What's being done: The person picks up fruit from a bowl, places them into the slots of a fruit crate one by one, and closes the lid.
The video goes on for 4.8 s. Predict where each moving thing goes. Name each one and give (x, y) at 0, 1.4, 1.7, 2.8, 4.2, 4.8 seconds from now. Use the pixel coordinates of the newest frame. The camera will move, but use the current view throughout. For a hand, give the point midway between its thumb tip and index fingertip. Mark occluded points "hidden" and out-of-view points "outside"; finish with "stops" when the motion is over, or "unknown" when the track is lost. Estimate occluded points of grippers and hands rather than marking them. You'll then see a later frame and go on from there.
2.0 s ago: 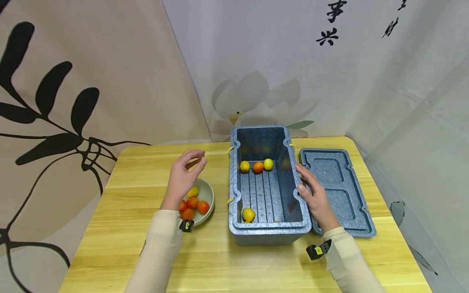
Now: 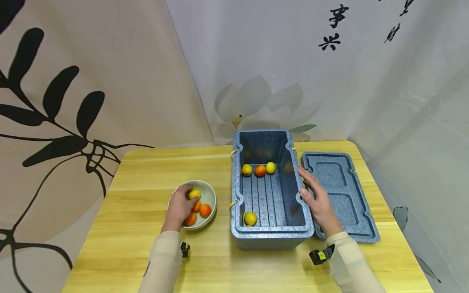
yellow lemon: (195, 195) (195, 193) (197, 189) (199, 173) (215, 148) (231, 137)
left hand: (191, 192) (193, 192) (194, 188) (196, 174) (212, 148) (228, 139)

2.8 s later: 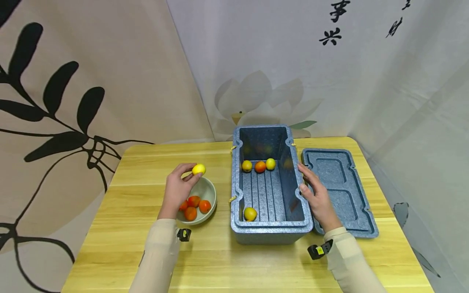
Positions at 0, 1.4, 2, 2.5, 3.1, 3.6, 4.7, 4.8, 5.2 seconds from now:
yellow lemon: (199, 169) (215, 144) (231, 134) (244, 131) (257, 134) (262, 136) (265, 219) stops
left hand: (196, 170) (212, 145) (228, 135) (240, 131) (254, 134) (259, 136) (252, 133) (249, 134) (240, 135)

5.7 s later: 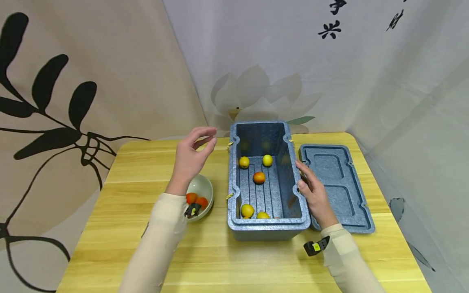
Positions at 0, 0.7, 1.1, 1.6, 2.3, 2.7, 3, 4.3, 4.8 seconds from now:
left hand: (213, 137) (192, 156) (188, 169) (190, 181) (197, 192) (198, 195) (199, 196) (199, 199) (197, 193)

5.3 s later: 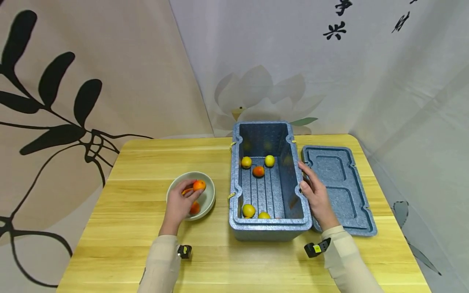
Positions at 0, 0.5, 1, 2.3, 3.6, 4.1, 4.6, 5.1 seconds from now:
orange tangerine: (199, 186) (202, 177) (207, 165) (225, 134) (254, 124) (257, 127) (273, 176) (273, 176)
left hand: (196, 186) (199, 177) (203, 165) (221, 135) (251, 125) (254, 126) (250, 123) (249, 127)

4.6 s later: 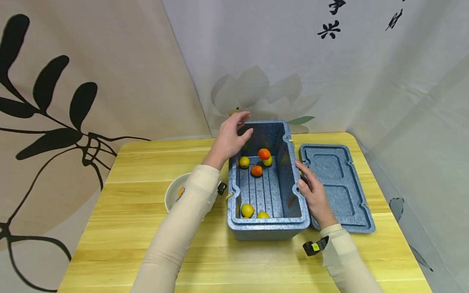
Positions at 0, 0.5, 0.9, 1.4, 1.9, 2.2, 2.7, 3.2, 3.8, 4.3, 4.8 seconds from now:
left hand: (247, 123) (246, 127) (240, 129) (224, 133) (205, 153) (196, 160) (190, 173) (191, 187) (196, 200) (194, 205) (191, 208)

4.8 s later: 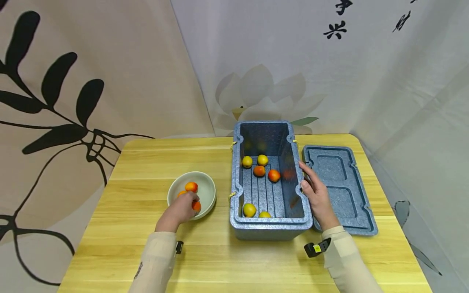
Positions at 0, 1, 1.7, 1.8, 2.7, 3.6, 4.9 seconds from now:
orange tangerine: (195, 206) (197, 186) (199, 174) (201, 173) (207, 155) (222, 139) (259, 120)
left hand: (193, 206) (195, 187) (197, 175) (198, 174) (204, 156) (220, 139) (257, 120)

